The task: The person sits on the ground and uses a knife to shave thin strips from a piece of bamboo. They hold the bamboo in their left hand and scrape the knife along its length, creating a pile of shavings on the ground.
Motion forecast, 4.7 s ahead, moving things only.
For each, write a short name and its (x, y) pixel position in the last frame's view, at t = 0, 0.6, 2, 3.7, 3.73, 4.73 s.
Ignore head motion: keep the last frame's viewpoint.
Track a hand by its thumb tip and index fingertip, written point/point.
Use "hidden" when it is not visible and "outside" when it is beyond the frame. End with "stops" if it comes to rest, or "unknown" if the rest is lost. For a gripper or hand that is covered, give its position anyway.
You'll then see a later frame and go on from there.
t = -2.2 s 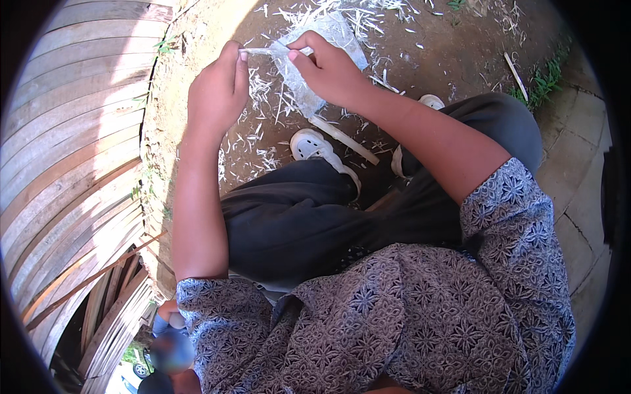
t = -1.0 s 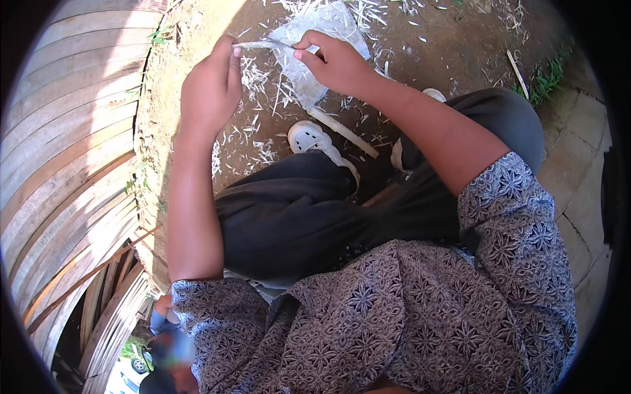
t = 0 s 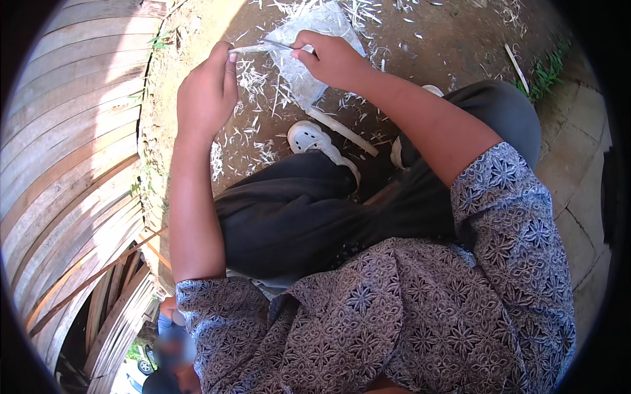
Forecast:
thin pale bamboo strip: (263, 47) (268, 48) (281, 48) (274, 48) stops
knife with wooden handle: (293, 49) (291, 46) (323, 52) (344, 58) (342, 58) (324, 51)
left hand: (234, 55)/(229, 57) (237, 56)/(234, 59) (251, 57)/(238, 63) (237, 53)/(227, 61) stops
right hand: (307, 55)/(312, 51) (291, 50)/(296, 50) (323, 57)/(331, 57) (334, 60)/(342, 58) (338, 60)/(346, 58) (324, 54)/(327, 55)

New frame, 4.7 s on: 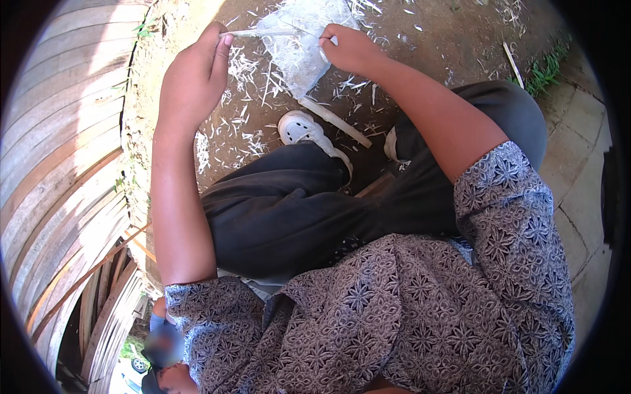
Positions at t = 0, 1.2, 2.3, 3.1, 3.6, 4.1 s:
thin pale bamboo strip: (264, 33) (268, 32) (266, 34) (272, 44) (267, 47) (271, 53)
knife with wooden handle: (319, 38) (335, 43) (339, 33) (321, 44) (316, 44) (323, 45)
left hand: (230, 37)/(222, 45) (231, 35)/(222, 44) (224, 35)/(213, 49) (240, 51)/(224, 65) (233, 62)/(222, 67) (235, 68)/(224, 72)
right hand: (320, 42)/(323, 42) (336, 46)/(334, 50) (342, 39)/(341, 36) (330, 58)/(327, 60) (319, 49)/(319, 47) (332, 55)/(328, 54)

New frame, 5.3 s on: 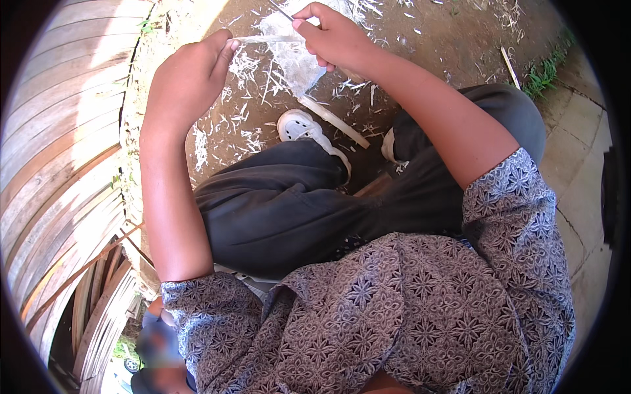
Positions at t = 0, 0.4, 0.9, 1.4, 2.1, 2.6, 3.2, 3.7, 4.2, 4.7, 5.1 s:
thin pale bamboo strip: (271, 38) (280, 29) (280, 20) (275, 22) (271, 25) (275, 24) (275, 28) (269, 26) (266, 26) (272, 28) (272, 20)
knife with wooden handle: (295, 21) (306, 26) (292, 27) (310, 15) (298, 28) (310, 32) (336, 59) (295, 37) (295, 32) (333, 45) (322, 32)
left hand: (235, 42)/(219, 56) (249, 17)/(235, 38) (263, 12)/(250, 26) (243, 10)/(236, 25) (243, 16)/(238, 29) (243, 11)/(236, 27) (238, 17)/(232, 31) (235, 18)/(229, 34) (232, 19)/(228, 34) (235, 20)/(226, 37) (227, 15)/(225, 30)
right hand: (295, 27)/(295, 26) (305, 32)/(302, 27) (294, 30)/(292, 28) (310, 20)/(309, 23) (297, 29)/(299, 33) (311, 35)/(314, 37) (334, 60)/(337, 62) (298, 39)/(297, 39) (302, 38)/(300, 36) (334, 48)/(335, 55) (323, 32)/(322, 35)

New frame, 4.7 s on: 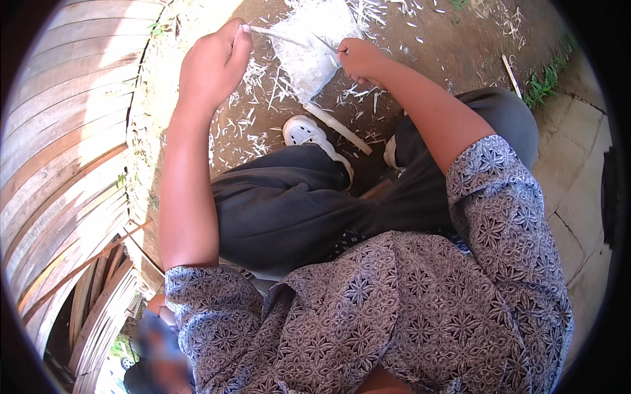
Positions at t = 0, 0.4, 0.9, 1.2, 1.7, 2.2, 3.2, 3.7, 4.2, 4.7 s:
thin pale bamboo strip: (281, 36) (281, 29) (287, 23) (289, 22) (285, 22) (287, 24) (285, 24) (297, 30) (283, 24) (288, 26)
knife with wooden handle: (338, 53) (328, 41) (339, 28) (335, 27) (300, 25) (359, 50) (333, 30) (334, 42) (333, 34) (328, 39)
left hand: (247, 27)/(237, 44) (239, 22)/(236, 36) (245, 13)/(239, 32) (247, 12)/(241, 27) (260, 11)/(250, 24) (244, 14)/(236, 28) (247, 13)/(241, 23) (253, 13)/(247, 20) (245, 15)/(240, 24) (256, 20)/(246, 32)
right hand: (339, 56)/(341, 63) (329, 41)/(328, 44) (338, 33)/(335, 22) (334, 29)/(333, 25) (301, 32)/(302, 30) (351, 49)/(355, 49) (333, 34)/(334, 36) (335, 46)/(338, 48) (332, 38)/(335, 40) (327, 44)/(331, 45)

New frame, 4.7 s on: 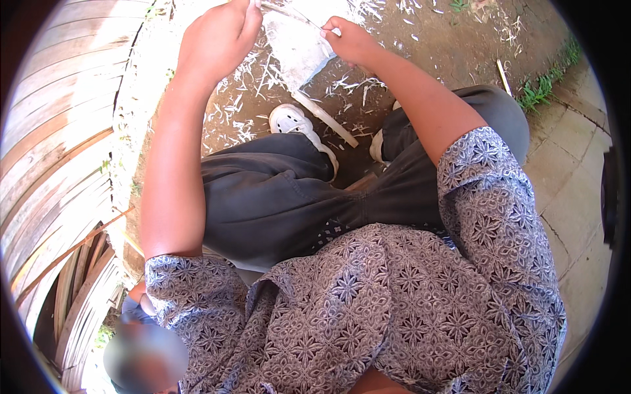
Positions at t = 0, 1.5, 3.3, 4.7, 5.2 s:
thin pale bamboo strip: (284, 12) (283, 15) (210, 15) (301, 29) (289, 26)
knife with wooden handle: (322, 30) (335, 22) outside (314, 29) (298, 27)
left hand: (253, 3)/(242, 15) (252, 6)/(240, 20) (164, 68)/(170, 78) (280, 34)/(264, 41) (275, 33)/(261, 39)
right hand: (321, 34)/(325, 36) (333, 29)/(333, 28) outside (320, 34)/(317, 28) (302, 29)/(305, 28)

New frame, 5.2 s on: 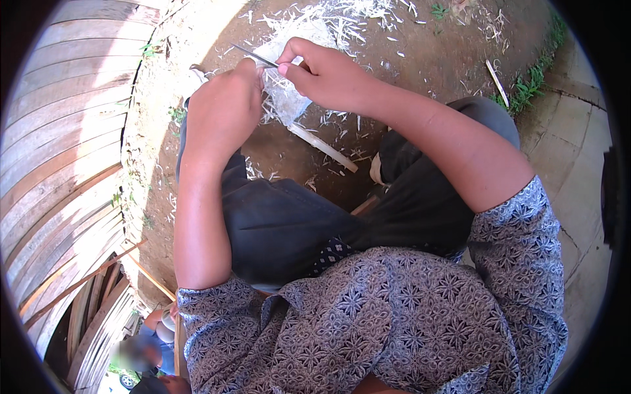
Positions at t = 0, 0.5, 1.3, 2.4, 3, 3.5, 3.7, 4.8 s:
knife with wooden handle: (279, 67) (310, 69) (353, 76) (345, 68) (351, 81) (273, 65) (288, 71) (313, 71)
left hand: (258, 76)/(246, 82) (243, 63)/(237, 77) (241, 60)/(232, 77) (231, 60)/(223, 76) (236, 63)/(224, 79) (243, 63)/(235, 75) (238, 66)/(228, 78) (226, 67)/(220, 78)
right hand: (283, 69)/(286, 66) (313, 75)/(317, 72) (349, 75)/(352, 75) (340, 68)/(344, 66) (346, 82)/(349, 81) (279, 65)/(276, 63) (288, 74)/(286, 73) (312, 73)/(314, 68)

